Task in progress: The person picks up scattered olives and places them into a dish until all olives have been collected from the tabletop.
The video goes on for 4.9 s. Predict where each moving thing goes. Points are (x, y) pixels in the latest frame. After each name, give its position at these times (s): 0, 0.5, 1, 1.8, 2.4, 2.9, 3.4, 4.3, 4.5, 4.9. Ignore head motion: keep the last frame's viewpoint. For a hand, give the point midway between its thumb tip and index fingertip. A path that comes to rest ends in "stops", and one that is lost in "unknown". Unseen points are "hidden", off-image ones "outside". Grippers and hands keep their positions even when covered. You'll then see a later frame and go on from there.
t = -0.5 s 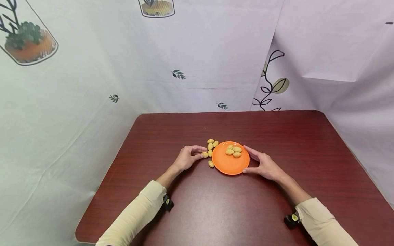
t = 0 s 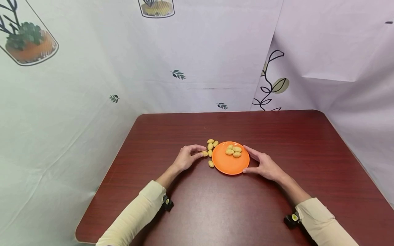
yellow-green olive: (205, 154) (205, 149) (209, 145) (218, 145) (221, 146) (222, 146) stops
left hand: (203, 153) (202, 148) (207, 143) (216, 144) (220, 144) (222, 146) (222, 147) (219, 144) (218, 143) (213, 143)

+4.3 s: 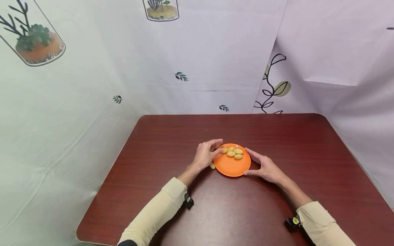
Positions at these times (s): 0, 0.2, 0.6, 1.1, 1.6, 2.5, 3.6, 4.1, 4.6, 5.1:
left hand: (221, 146) (219, 145) (215, 145) (210, 149) (208, 156) (207, 164) (210, 166) (210, 167) (209, 168) (207, 164)

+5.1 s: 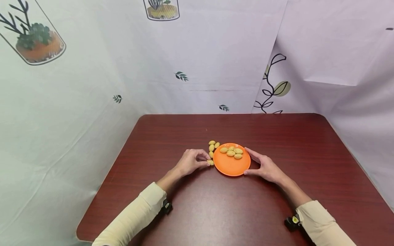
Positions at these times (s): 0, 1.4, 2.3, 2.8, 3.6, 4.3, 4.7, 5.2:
yellow-green olive: (211, 163) (229, 156) (239, 162) (243, 162) (244, 158) stops
left hand: (208, 164) (227, 157) (236, 163) (238, 166) (242, 164) (238, 160) (228, 148) (214, 138)

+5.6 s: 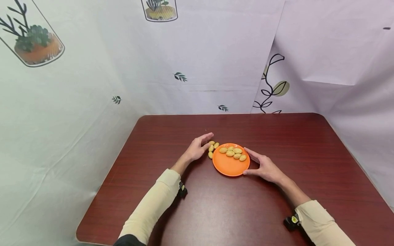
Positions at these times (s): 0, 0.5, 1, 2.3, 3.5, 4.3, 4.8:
yellow-green olive: (212, 143) (212, 143) (212, 143) (210, 143) (215, 145) (216, 152) (217, 153)
left hand: (210, 139) (210, 142) (211, 144) (210, 141) (215, 145) (216, 153) (216, 154)

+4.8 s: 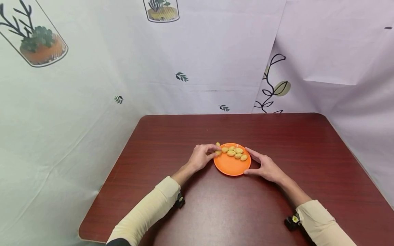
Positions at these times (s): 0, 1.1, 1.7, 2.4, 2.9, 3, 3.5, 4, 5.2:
left hand: (217, 153) (221, 158) (220, 154) (208, 142) (205, 143) (206, 145) (208, 151) (208, 153) (208, 155)

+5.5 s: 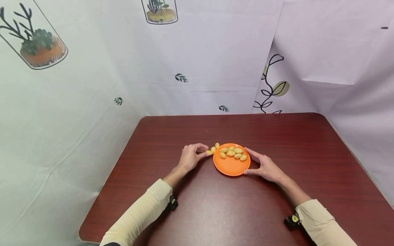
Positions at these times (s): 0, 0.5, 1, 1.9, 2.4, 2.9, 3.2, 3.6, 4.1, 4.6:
yellow-green olive: (210, 152) (215, 150) (224, 153) (228, 157) stops
left hand: (207, 152) (213, 149) (221, 152) (226, 158) (225, 159) (220, 152) (213, 144) (206, 138) (209, 144) (211, 146)

